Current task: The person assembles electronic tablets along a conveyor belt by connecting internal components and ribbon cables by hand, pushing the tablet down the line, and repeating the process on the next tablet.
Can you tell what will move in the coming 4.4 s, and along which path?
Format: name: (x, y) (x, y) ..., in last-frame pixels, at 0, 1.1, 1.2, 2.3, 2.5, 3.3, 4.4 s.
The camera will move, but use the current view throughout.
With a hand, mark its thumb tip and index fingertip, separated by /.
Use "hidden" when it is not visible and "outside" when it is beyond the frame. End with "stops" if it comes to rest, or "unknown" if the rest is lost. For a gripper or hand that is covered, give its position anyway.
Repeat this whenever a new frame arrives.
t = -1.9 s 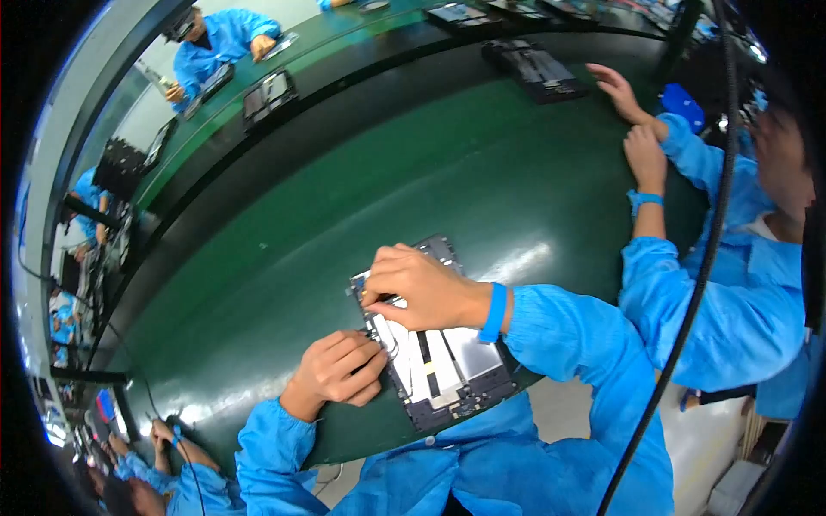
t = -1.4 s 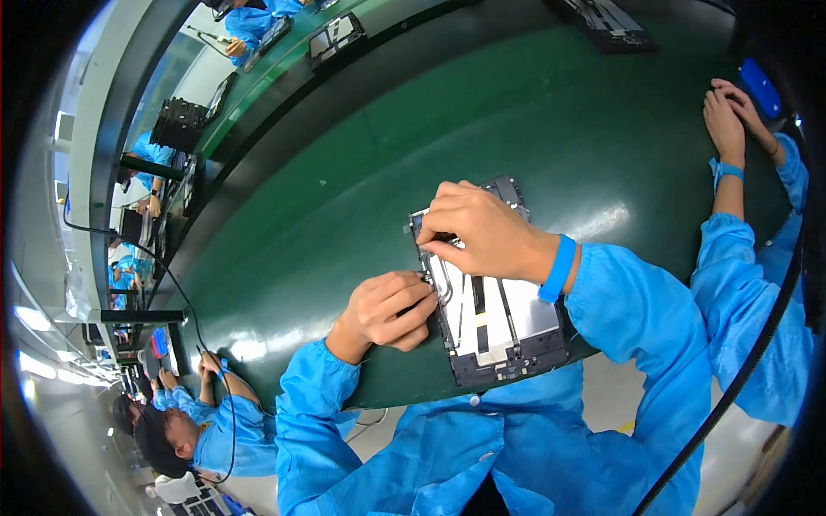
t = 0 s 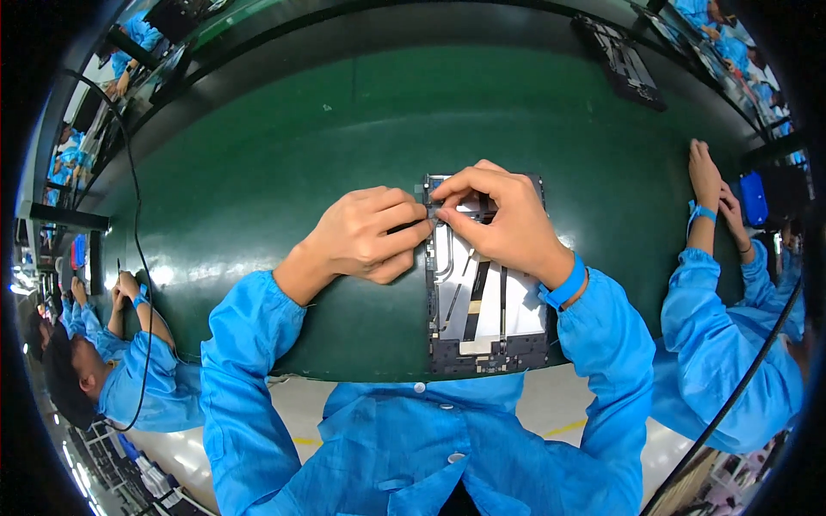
opened tablet with black frame and silver interior: (485, 273) (478, 280) (477, 277) (473, 265) (473, 265) (406, 146) (308, 47)
left hand: (407, 244)/(427, 224) (411, 242)/(432, 222) (409, 254)/(433, 233) (455, 490)/(499, 478) (460, 487)/(480, 475) (426, 226)/(454, 187) (312, 107)/(322, 78)
right hand: (447, 213)/(440, 195) (461, 194)/(455, 168) (505, 162)/(504, 140) (531, 136)/(531, 125) (528, 141)/(528, 131) (552, 143)/(547, 135) (505, 96)/(532, 60)

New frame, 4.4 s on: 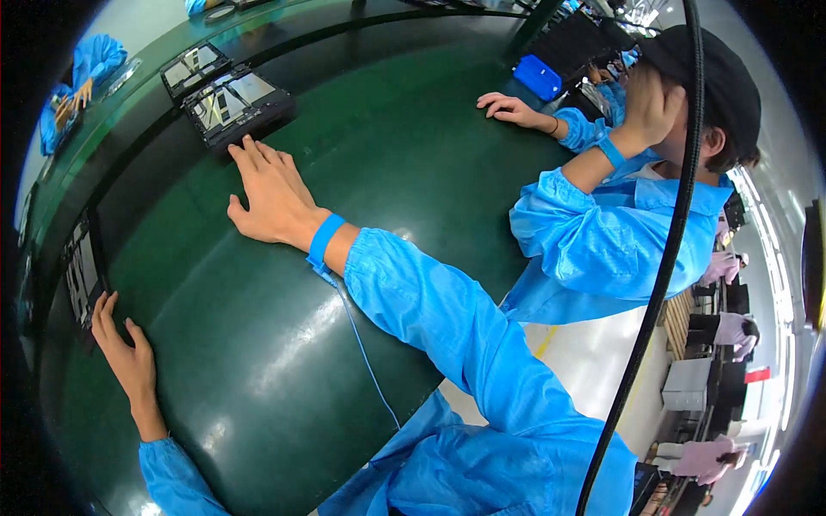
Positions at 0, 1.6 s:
right hand: (234, 200)/(237, 146) (246, 180)/(239, 128)

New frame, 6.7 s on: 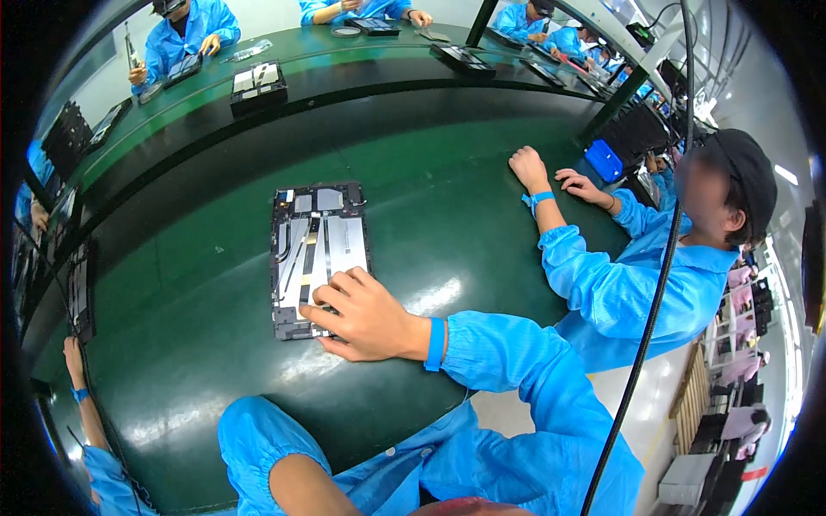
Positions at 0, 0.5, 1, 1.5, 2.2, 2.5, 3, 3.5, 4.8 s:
opened tablet with black frame and silver interior: (320, 258) (321, 259) (320, 258) (321, 258) (321, 258) (321, 257) (326, 279) (326, 286) (383, 372)
right hand: (325, 339)/(304, 311) (325, 340)/(305, 312) (325, 340)/(304, 311) (325, 339)/(305, 311) (324, 339)/(303, 316) (321, 338)/(307, 319) (355, 359)/(361, 352) (365, 228)/(373, 223) (366, 298)/(365, 284)

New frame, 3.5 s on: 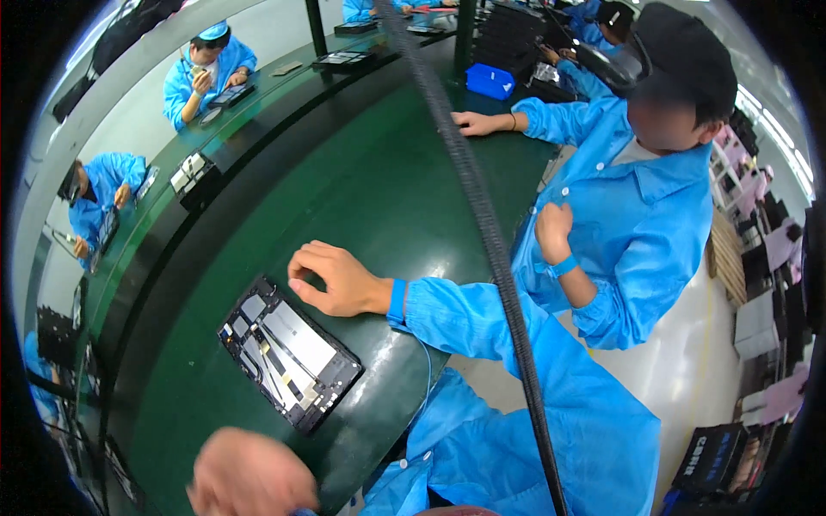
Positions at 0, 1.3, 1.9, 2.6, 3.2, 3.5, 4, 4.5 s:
opened tablet with black frame and silver interior: (289, 353) (367, 406) stops
left hand: (292, 505)/outside (318, 416)/(292, 359) (320, 415)/(293, 354) (321, 418)/(296, 358) (317, 412)/(294, 358) (319, 410)/(294, 356) (315, 421)/(302, 397) (315, 427)/(313, 413)
right hand: (294, 289)/(299, 279) (324, 348)/(317, 337) (324, 347)/(321, 333) (333, 377)/(342, 368) (323, 367)/(343, 350) (328, 367)/(350, 351) (342, 382)/(362, 358) (349, 384)/(363, 364)

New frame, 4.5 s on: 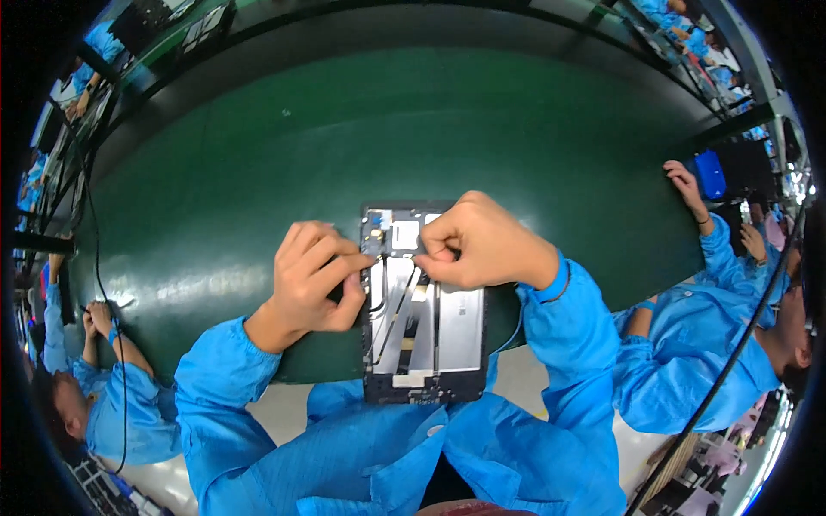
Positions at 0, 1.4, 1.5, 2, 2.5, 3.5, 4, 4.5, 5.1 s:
left hand: (352, 273)/(367, 260) (396, 282)/(385, 266) (391, 275)/(382, 261) (397, 284)/(385, 264) (385, 323)/(404, 281) (424, 289)/(441, 271) (427, 285)/(453, 267) (441, 302)/(459, 270) (438, 296)/(461, 272)
right hand: (428, 265)/(460, 260) (461, 247)/(486, 246) (471, 243)/(485, 234) (482, 231)/(501, 230) (464, 243)/(467, 238) (482, 269)/(491, 273) (480, 271)/(491, 275) (484, 269)/(495, 274) (488, 279)/(499, 280)

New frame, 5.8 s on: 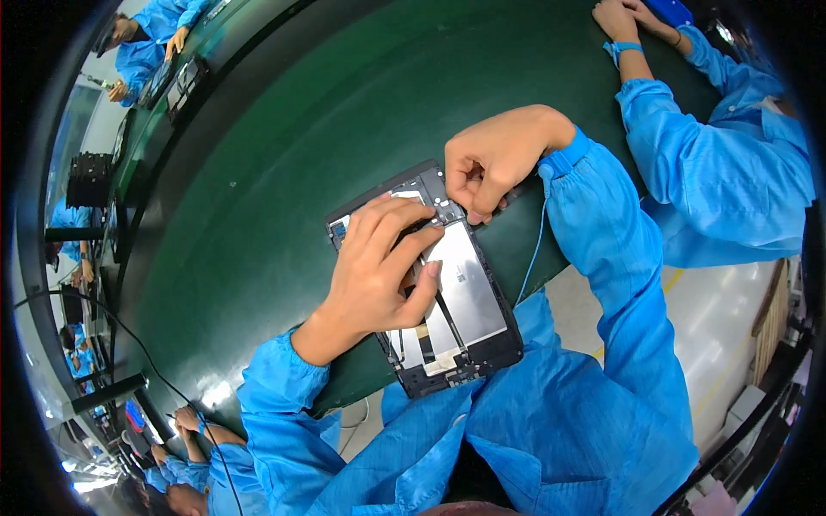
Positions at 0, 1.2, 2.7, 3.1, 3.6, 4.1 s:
right hand: (479, 224)/(493, 218) (425, 207)/(439, 207) (453, 219)/(438, 211) (452, 223)/(433, 214) (447, 225)/(430, 213) (443, 79)/(438, 72)

